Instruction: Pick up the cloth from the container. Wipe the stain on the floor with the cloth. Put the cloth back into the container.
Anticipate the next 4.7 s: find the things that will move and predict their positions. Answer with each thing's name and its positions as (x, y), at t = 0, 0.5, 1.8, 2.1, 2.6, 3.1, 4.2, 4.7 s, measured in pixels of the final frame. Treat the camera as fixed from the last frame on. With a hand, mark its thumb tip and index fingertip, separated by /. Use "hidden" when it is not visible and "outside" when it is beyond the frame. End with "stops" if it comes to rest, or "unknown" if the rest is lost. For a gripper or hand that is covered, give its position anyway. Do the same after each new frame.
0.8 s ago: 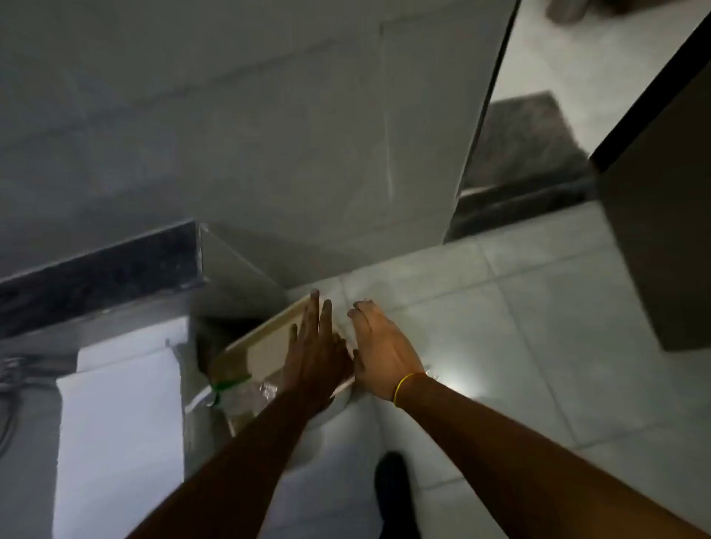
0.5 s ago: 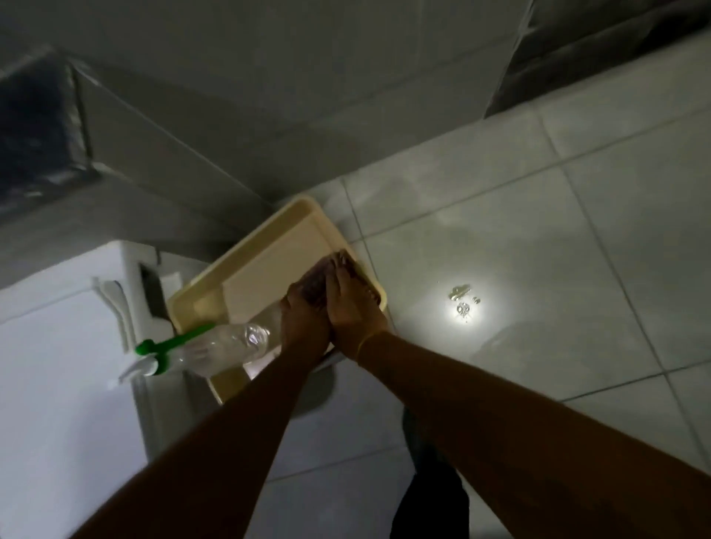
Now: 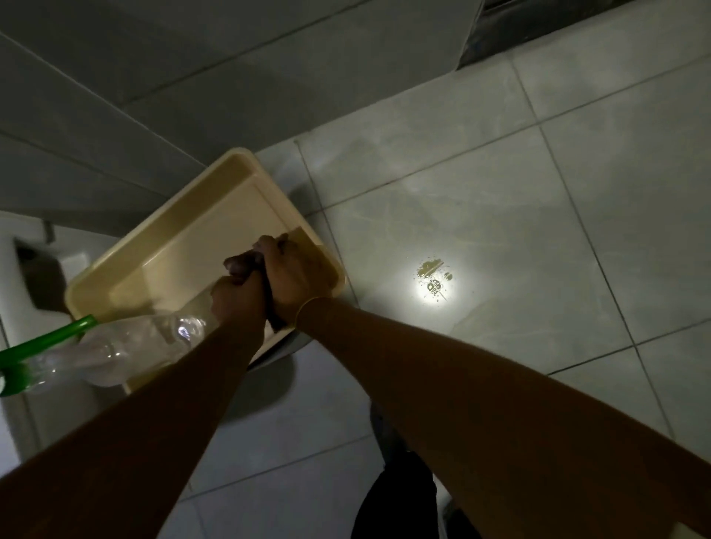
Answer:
red checkered cloth: (260, 280) (442, 284) (429, 294) (471, 332) (431, 314) (437, 285) (431, 243) (261, 264)
left hand: (259, 275)/(258, 283) (429, 291)/(426, 279) (423, 319)/(396, 292) (426, 321)/(395, 293) (421, 314)/(392, 289) (422, 315)/(392, 291) (409, 261)/(411, 223) (258, 290)/(249, 257)
right hand: (255, 245)/(264, 258) (451, 294)/(462, 265) (415, 307)/(423, 280) (460, 343)/(472, 313) (421, 338)/(423, 308) (425, 308)/(430, 279) (458, 254)/(449, 201) (280, 270)/(257, 234)

